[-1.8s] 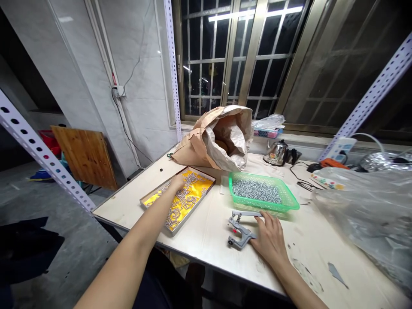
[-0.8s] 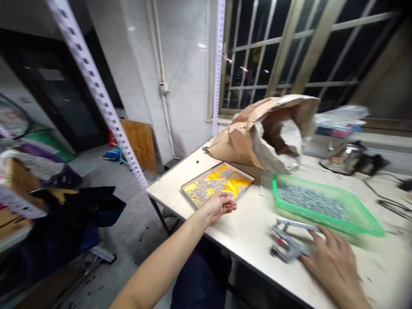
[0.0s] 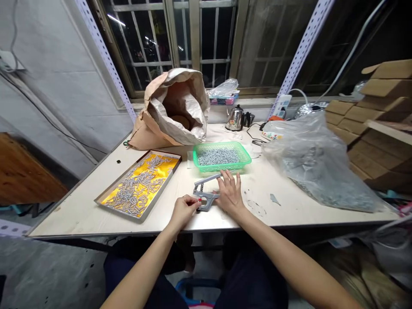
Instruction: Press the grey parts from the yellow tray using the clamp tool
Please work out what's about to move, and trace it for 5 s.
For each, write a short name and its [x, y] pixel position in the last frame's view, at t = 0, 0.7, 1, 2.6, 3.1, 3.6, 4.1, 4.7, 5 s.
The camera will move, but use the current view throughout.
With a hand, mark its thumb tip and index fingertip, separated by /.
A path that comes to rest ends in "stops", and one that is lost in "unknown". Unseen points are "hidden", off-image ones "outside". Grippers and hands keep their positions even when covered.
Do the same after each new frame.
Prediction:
right hand: [215, 190]/[216, 179] [214, 192]/[216, 179] [213, 193]/[215, 180] [209, 196]/[215, 188] [210, 195]/[215, 190] [212, 193]/[215, 181] [215, 191]/[219, 178] [211, 195]/[217, 181] [212, 194]/[217, 182]

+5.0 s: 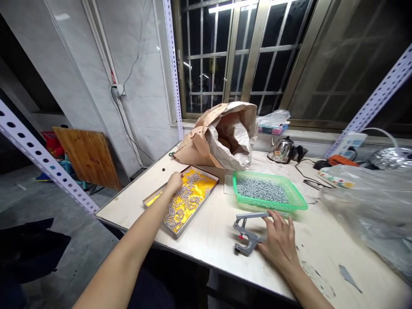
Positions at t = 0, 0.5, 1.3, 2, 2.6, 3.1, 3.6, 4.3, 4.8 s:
grey metal clamp tool: [250, 235] [250, 236] [250, 233] [250, 232] [249, 233] [248, 235] [246, 231] [250, 231] [258, 226]
small grey part: hidden hidden [233, 229] [236, 233] [239, 237] [239, 241] [237, 237] [240, 235] [229, 213]
left hand: [181, 181]/[183, 178] [188, 181]/[190, 181] [228, 228]/[232, 228] [225, 233]/[227, 237] [239, 238]/[237, 240] [242, 242]/[238, 242] [233, 230]/[231, 232] [242, 236]/[241, 239] [232, 212]/[230, 217]
right hand: [254, 231]/[262, 218] [254, 232]/[261, 218] [255, 228]/[263, 215] [258, 228]/[263, 216] [261, 232]/[264, 214] [259, 230]/[263, 213] [258, 232]/[260, 231] [260, 228]/[263, 215] [270, 231]/[272, 215]

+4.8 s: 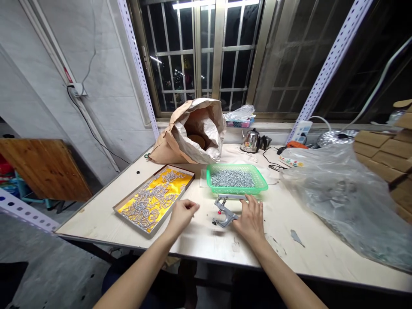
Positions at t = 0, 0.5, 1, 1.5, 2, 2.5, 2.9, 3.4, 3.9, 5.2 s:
grey metal clamp tool: [227, 213] [224, 219] [221, 221] [221, 219] [220, 220] [220, 221] [218, 221] [219, 219] stops
small grey part: hidden hidden hidden [204, 216] [211, 225] [210, 229] [210, 226] [211, 226] [210, 225] hidden
left hand: [201, 205]/[199, 210] [180, 171]/[180, 173] [165, 182]/[167, 182] [202, 213]/[199, 207] [211, 225]/[205, 206] [212, 228]/[206, 205] [213, 228]/[204, 205] [199, 214]/[195, 205] [210, 223]/[213, 231] [171, 172]/[169, 172]
right hand: [237, 216]/[238, 201] [232, 217]/[234, 204] [228, 217]/[230, 206] [229, 215]/[231, 202] [231, 216]/[231, 201] [229, 217]/[231, 201] [228, 215]/[229, 202] [230, 218]/[230, 216] [225, 214]/[231, 211] [227, 216]/[232, 205]

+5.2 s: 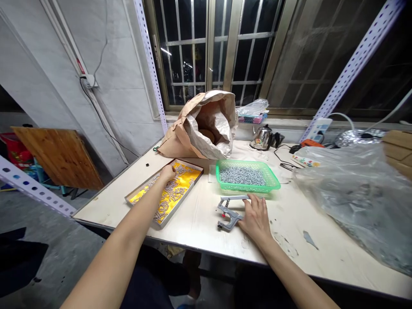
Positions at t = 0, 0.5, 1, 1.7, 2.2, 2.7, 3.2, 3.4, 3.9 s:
small grey part: hidden hidden [221, 219] [220, 223] [219, 223] [219, 223] [223, 173] hidden hidden
right hand: [237, 211]/[242, 201] [238, 212]/[242, 200] [241, 212]/[242, 198] [239, 212]/[240, 200] [239, 216]/[239, 217] [233, 211]/[238, 203] [239, 211]/[244, 200] [239, 212]/[243, 201] [236, 214]/[240, 203]

